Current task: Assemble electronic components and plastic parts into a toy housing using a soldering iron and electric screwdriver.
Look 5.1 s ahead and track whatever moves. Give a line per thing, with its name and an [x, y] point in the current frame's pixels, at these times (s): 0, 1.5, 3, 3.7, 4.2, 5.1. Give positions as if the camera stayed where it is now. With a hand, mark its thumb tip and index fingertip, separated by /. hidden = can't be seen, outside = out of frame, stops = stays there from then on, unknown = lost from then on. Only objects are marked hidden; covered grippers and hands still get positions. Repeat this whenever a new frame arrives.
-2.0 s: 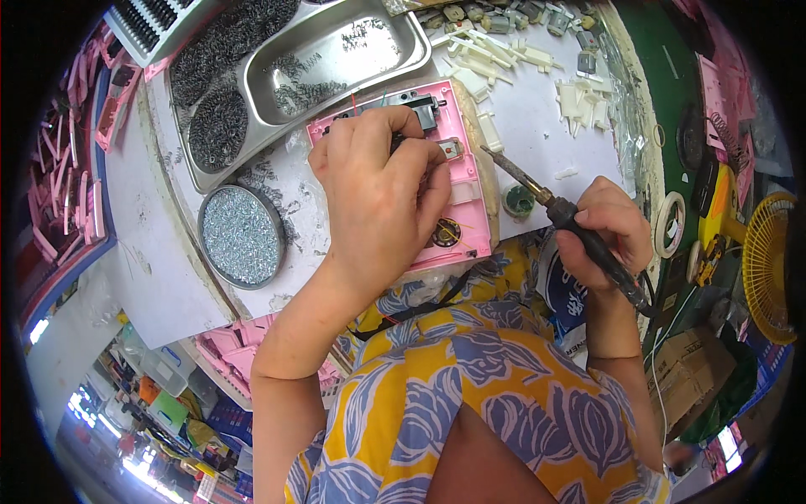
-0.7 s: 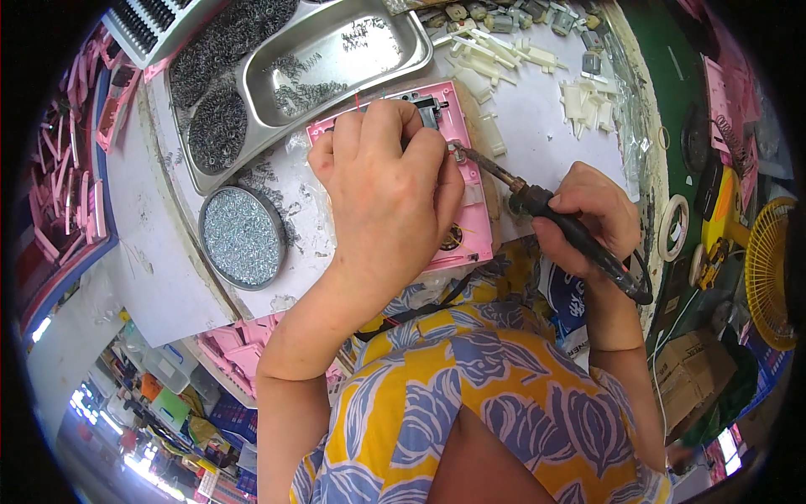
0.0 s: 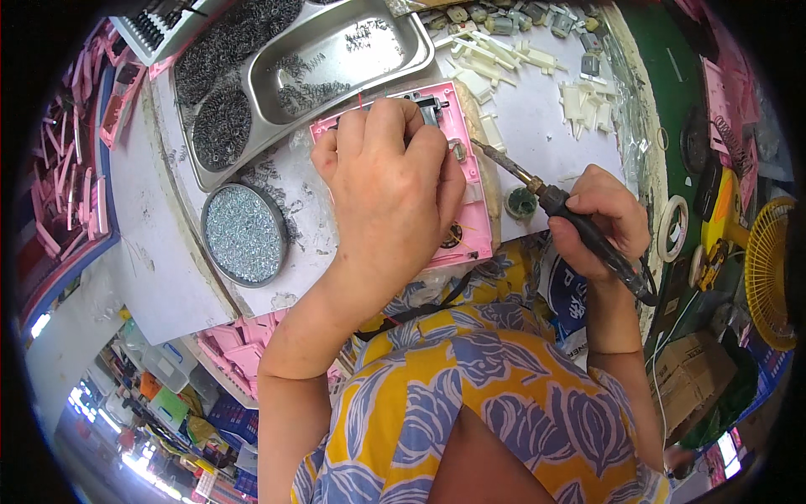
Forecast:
soldering iron: [567, 212] [448, 121] [452, 124] [545, 209] [513, 204] [516, 208]
left hand: [444, 160]/[434, 155] [400, 165]/[395, 151] [403, 167]/[412, 169] [394, 160]/[386, 160] stops
right hand: [545, 218]/[574, 200] [407, 149]/[397, 79] [416, 153]/[404, 81] [533, 225]/[547, 183] [498, 219]/[504, 183] [499, 217]/[501, 185]

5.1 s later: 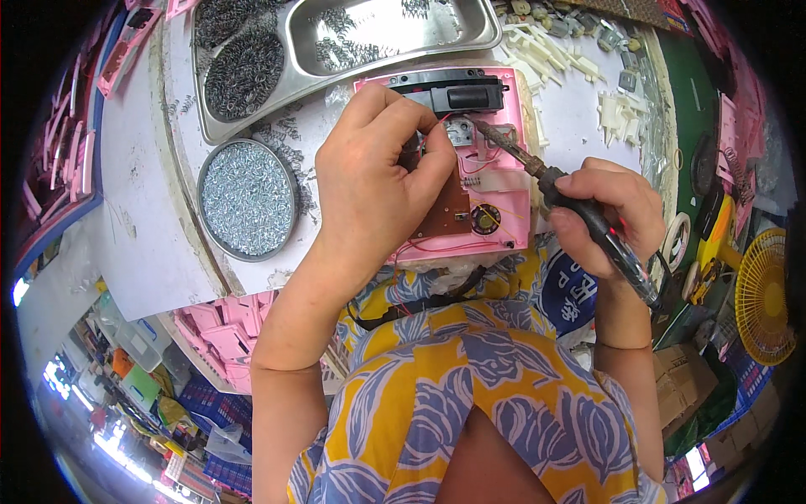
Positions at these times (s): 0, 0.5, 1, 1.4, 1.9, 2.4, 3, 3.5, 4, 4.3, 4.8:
soldering iron: [569, 202] [574, 198] [566, 188] [563, 189] [596, 206] [607, 205] [662, 221] [578, 177] [647, 241] [625, 278] [613, 271]
left hand: [437, 133]/[429, 129] [439, 132]/[427, 133] [439, 128]/[428, 129] [440, 129]/[429, 129] [437, 128]/[427, 128] [438, 127]/[424, 129] [480, 212]/[496, 194] [478, 201]/[470, 193] [472, 206]/[474, 196] stops
right hand: [548, 208]/[561, 176] [548, 206]/[558, 180] [538, 195]/[546, 169] [542, 196]/[549, 169] [565, 210]/[582, 181] [571, 208]/[589, 179] [630, 219]/[652, 190] [507, 188]/[520, 131] [585, 242]/[615, 202] [583, 267]/[589, 248] [569, 262]/[575, 242]

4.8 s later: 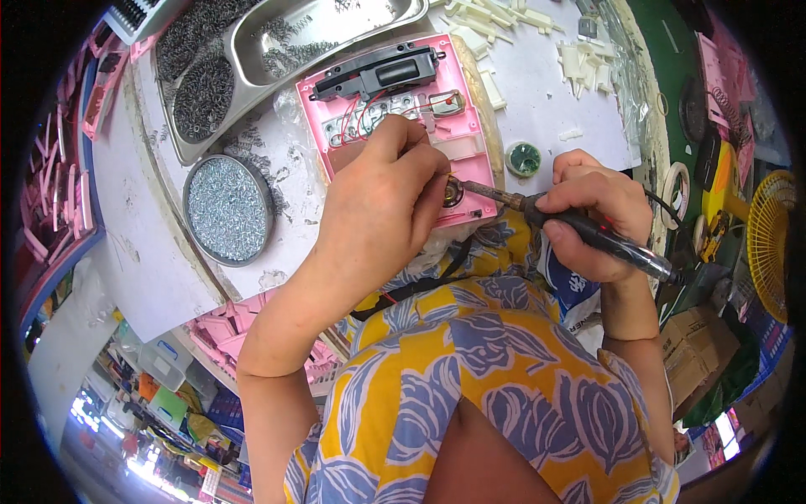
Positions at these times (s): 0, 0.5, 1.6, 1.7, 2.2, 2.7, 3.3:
soldering iron: [564, 218] [593, 218] [591, 222] [652, 219] [762, 228] [751, 152] [751, 152]
left hand: [433, 181]/[436, 167] [439, 189]/[443, 175] [425, 212]/[444, 179] [429, 206]/[448, 177] [419, 200]/[443, 170] [426, 194]/[429, 177] [429, 132]/[434, 108]
right hand: [546, 225]/[547, 201] [580, 227]/[584, 198] [578, 231]/[581, 198] [649, 230]/[652, 193] [767, 211]/[767, 209] [660, 175]/[647, 141] [482, 186]/[489, 158]

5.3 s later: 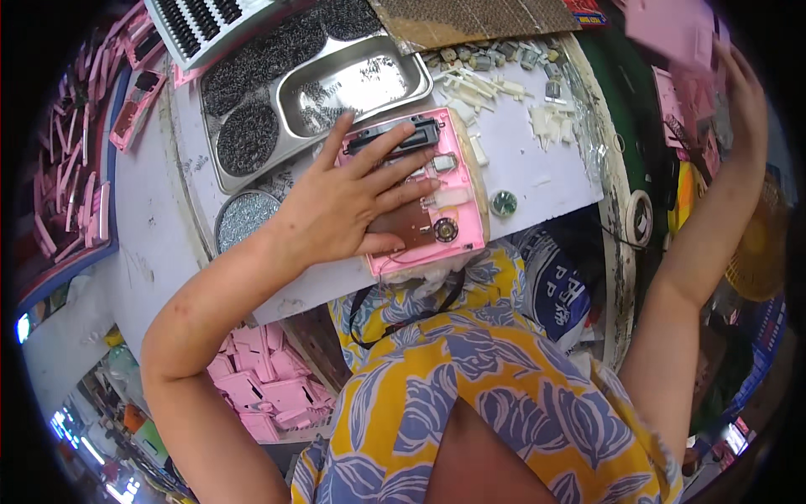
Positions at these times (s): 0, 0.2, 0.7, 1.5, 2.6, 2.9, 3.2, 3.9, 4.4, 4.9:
pink plastic cover: hidden [594, 126] [418, 164] [414, 189] stops
gray electric screwdriver: hidden hidden hidden hidden [577, 138] [553, 155] [559, 100] [639, 267] [680, 290] [649, 286]
left hand: [402, 252]/[436, 183] [429, 231]/[448, 138] [385, 214]/[341, 149] [384, 248]/[358, 200] [369, 233]/[365, 228] [373, 243]/[367, 237] [290, 221]/[278, 215] [242, 210]/[232, 226] [448, 267]/[452, 254] [422, 258]/[410, 240]

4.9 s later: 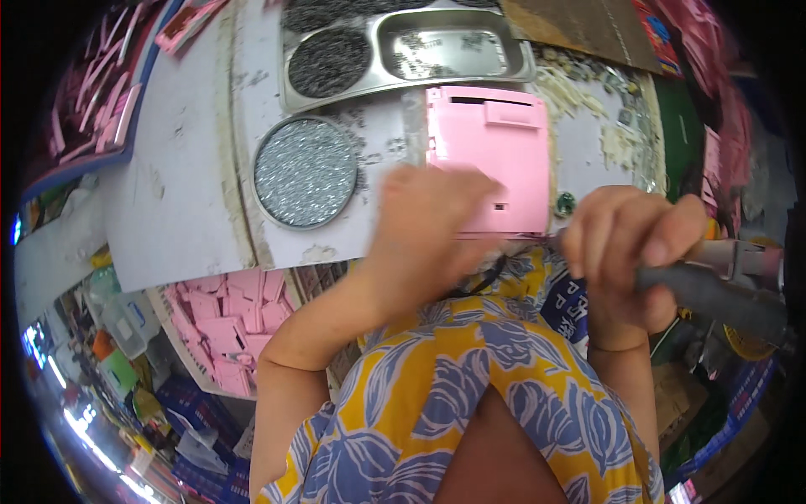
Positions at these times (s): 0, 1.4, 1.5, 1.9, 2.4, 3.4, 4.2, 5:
gray electric screwdriver: [699, 287] [747, 207] [745, 202] [732, 176] [713, 100] [581, 1] outside [524, 39]
left hand: [486, 230]/[481, 208] [498, 203]/[499, 194] [511, 204]/[510, 197] [517, 201]/[512, 194] [497, 152]/[476, 151] [465, 158]/[455, 145] [314, 156]/[303, 161] [383, 162]/[371, 150]
right hand: [664, 316]/[659, 247] [728, 252]/[712, 171] [717, 250]/[703, 171] [697, 228]/[674, 165] [634, 74]/[631, 43] [565, 63]/[533, 25] [453, 10]/outside [428, 115]/[444, 63]

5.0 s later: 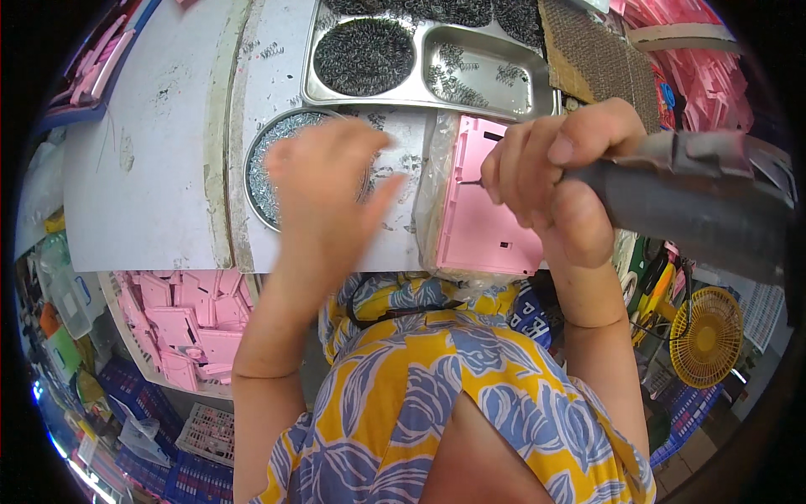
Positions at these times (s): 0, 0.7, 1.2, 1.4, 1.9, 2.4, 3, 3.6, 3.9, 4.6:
pink toy housing with motor and speaker: [485, 208] [485, 208] [485, 208] [485, 208] [485, 208] [517, 200] [159, 280] hidden hidden hidden
pink plastic cover: [485, 204] [485, 204] [485, 204] [485, 204] [485, 204] [515, 197] [156, 278] hidden hidden hidden
gray electric screwdriver: [680, 204] [617, 158] [668, 318] [665, 341] [596, 355] [706, 346] [749, 361] [726, 119] [714, 70] hidden
pink toy housing with loose wires: outside outside outside outside outside outside outside outside outside [514, 217]
left hand: [403, 180]/[395, 166] [366, 174]/[357, 170] [454, 231]/[453, 225] [458, 234]/[455, 227] [382, 227]/[403, 171] [543, 144]/[542, 127] [158, 320]/[157, 315] [184, 40]/[176, 32] outside [454, 282]/[470, 273]
right hand: [548, 193]/[554, 131] [460, 173]/[476, 133] [603, 304]/[592, 222] [620, 325]/[610, 243] [491, 331]/[510, 285] [626, 345]/[630, 297] [722, 366]/[735, 321] [678, 144]/[707, 98] [661, 184]/[685, 137] [553, 207]/[530, 215]

